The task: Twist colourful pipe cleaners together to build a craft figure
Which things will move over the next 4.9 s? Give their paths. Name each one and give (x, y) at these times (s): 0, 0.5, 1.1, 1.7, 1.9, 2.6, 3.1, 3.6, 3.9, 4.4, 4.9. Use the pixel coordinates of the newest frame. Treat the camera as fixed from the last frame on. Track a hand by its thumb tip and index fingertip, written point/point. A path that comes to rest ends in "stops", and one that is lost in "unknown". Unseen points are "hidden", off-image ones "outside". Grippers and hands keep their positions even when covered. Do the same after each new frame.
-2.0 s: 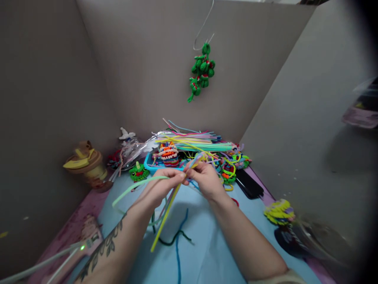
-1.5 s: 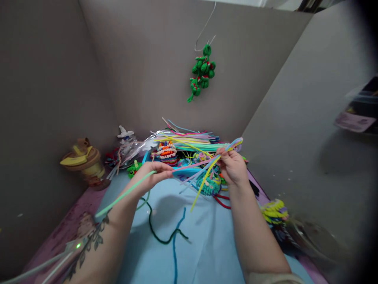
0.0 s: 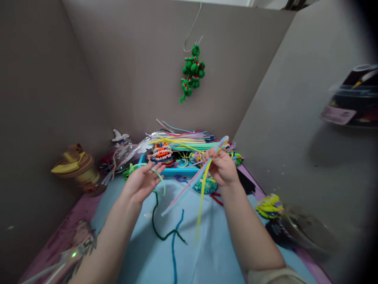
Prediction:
bunch of pastel pipe cleaners: (200, 174) (179, 185) (171, 167) (176, 167) (176, 167) (176, 171) (180, 176) (166, 167) (161, 165) (147, 184) (189, 219)
light green pipe cleaner: (151, 168) (156, 156) (163, 160) (161, 159) (160, 159) (158, 159) (160, 159) (171, 188) (172, 183) (153, 186) (133, 190)
dark green pipe cleaner: (159, 236) (159, 236) (159, 236) (159, 236) (159, 236) (159, 236) (159, 236) (159, 236) (159, 236) (164, 187) (169, 192)
blue pipe cleaner: (173, 244) (173, 244) (173, 244) (173, 244) (173, 244) (173, 244) (173, 244) (173, 244) (176, 250) (172, 193) (187, 192)
yellow pipe cleaner: (204, 183) (178, 203) (174, 168) (177, 171) (177, 170) (177, 172) (180, 179) (170, 168) (164, 166) (146, 191) (192, 231)
left hand: (154, 163)/(155, 163) (183, 180)/(186, 177) (168, 171)/(167, 180) (174, 173)/(172, 179) (174, 172)/(172, 177) (172, 173)/(172, 179) (175, 180)/(172, 187) (160, 172)/(158, 179) (155, 170)/(154, 176) (153, 161)/(153, 161) (183, 197)/(181, 196)
right hand: (212, 153)/(212, 158) (183, 167)/(181, 167) (182, 167)/(183, 157) (182, 165)/(184, 167) (184, 165)/(184, 165) (184, 168)/(181, 166) (192, 169)/(191, 173) (175, 196)/(176, 173) (174, 270)/(170, 266) (176, 190)/(174, 186) (184, 221)/(181, 218)

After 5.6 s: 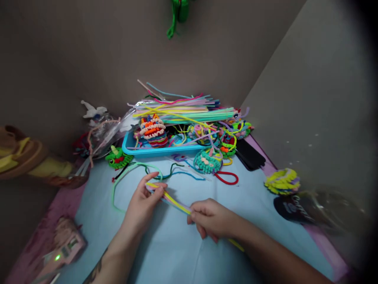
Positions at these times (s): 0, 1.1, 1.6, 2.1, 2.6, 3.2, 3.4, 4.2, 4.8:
bunch of pastel pipe cleaners: (180, 206) (179, 197) (176, 201) (176, 221) (177, 224) (183, 213) (175, 218) (181, 225) (181, 216)
red and yellow handled scissors: (224, 172) (223, 180) (273, 188) (210, 172) (206, 173) stops
yellow pipe cleaner: (186, 210) (183, 194) (182, 202) (181, 221) (186, 242) (190, 230) (180, 237) (183, 243) (192, 239)
left hand: (165, 186)/(162, 176) (152, 185)/(150, 179) (145, 184)/(147, 180) (146, 184)/(145, 180) (162, 192)/(162, 183) (158, 189)/(160, 184) (165, 192)/(164, 199) (164, 195)/(167, 201) (171, 201)/(168, 202)
right hand: (191, 217)/(189, 225) (222, 182)/(228, 174) (270, 195)/(279, 185) (208, 175)/(212, 170) (166, 204)/(168, 197) (169, 193)/(172, 191) (166, 193)/(170, 194) (169, 198)/(170, 201) (174, 186)/(175, 190)

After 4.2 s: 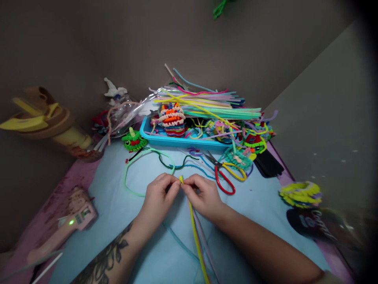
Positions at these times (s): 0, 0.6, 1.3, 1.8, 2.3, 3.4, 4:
bunch of pastel pipe cleaners: (194, 215) (194, 206) (182, 207) (172, 203) (174, 204) (176, 189) (174, 188)
yellow pipe cleaner: (195, 231) (204, 230) (202, 231) (218, 223) (181, 185) (217, 225) (220, 218)
left hand: (179, 183)/(180, 189) (186, 189)/(181, 190) (184, 181)/(177, 188) (179, 181)/(175, 188) (178, 185)/(175, 192) (177, 180)/(175, 190) (177, 182)/(174, 190)
right hand: (183, 186)/(183, 189) (189, 176)/(189, 180) (186, 179)/(188, 185) (188, 180)/(189, 185) (185, 186)/(183, 191) (190, 178)/(190, 184) (190, 177)/(192, 183)

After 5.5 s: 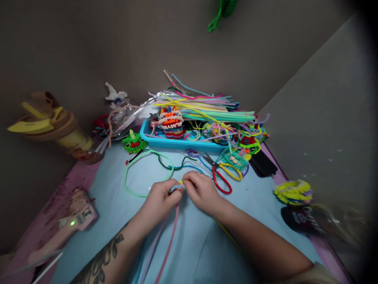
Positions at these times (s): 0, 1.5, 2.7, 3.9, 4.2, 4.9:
bunch of pastel pipe cleaners: (177, 202) (176, 195) (178, 189) (178, 193) (177, 192) (175, 197)
yellow pipe cleaner: (220, 225) (208, 235) (213, 227) (221, 221) (184, 184) (215, 218)

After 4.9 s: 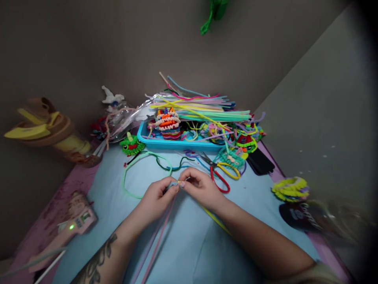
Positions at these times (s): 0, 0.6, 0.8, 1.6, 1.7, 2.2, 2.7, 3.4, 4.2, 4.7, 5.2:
bunch of pastel pipe cleaners: (173, 198) (179, 187) (176, 184) (169, 189) (169, 189) (173, 191) (171, 189) (166, 197) (167, 190) (166, 198) (168, 197)
yellow pipe cleaner: (213, 217) (209, 228) (206, 227) (184, 186) (184, 188) (180, 189) (186, 185) (184, 184) (183, 180) (210, 210) (214, 214)
left hand: (179, 185)/(179, 193) (175, 188)/(179, 183) (173, 184)/(176, 184) (178, 180)/(175, 187) (177, 181)/(174, 186) (180, 188)/(176, 195) (178, 182)/(172, 193) (179, 182)/(175, 188) (178, 178)/(175, 185) (177, 182)/(175, 187) (181, 183)/(178, 187)
right hand: (180, 183)/(181, 184) (178, 184)/(182, 185) (178, 183)/(181, 184) (184, 187)/(182, 191) (183, 189)/(182, 193) (180, 182)/(182, 186) (184, 182)/(185, 189) (184, 180)/(186, 187) (185, 176)/(190, 182) (180, 181)/(180, 184) (180, 179)/(183, 180)

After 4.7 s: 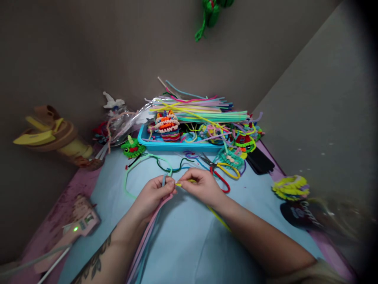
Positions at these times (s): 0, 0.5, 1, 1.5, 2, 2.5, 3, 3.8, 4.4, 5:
bunch of pastel pipe cleaners: (167, 199) (169, 197) (170, 190) (168, 206) (167, 191) (170, 199) (161, 207) (173, 196) (164, 219) (176, 229)
yellow pipe cleaner: (210, 210) (214, 214) (191, 182) (192, 184) (195, 181) (191, 184) (205, 209) (204, 224) (211, 219) (211, 219)
left hand: (177, 183)/(175, 188) (180, 184)/(178, 188) (182, 187)/(178, 182) (179, 186)/(177, 189) (177, 182)/(172, 182) (178, 182)/(175, 189) (176, 180)/(172, 187) (180, 197)/(181, 197) (174, 175)/(171, 183) (185, 178)/(187, 186)
right hand: (180, 182)/(180, 184) (179, 180)/(182, 181) (182, 182)/(181, 185) (179, 187)/(179, 189) (181, 182)/(185, 186) (182, 184)/(179, 188) (183, 177)/(186, 175) (179, 185)/(186, 186) (167, 199)/(172, 198) (174, 201)/(181, 204)

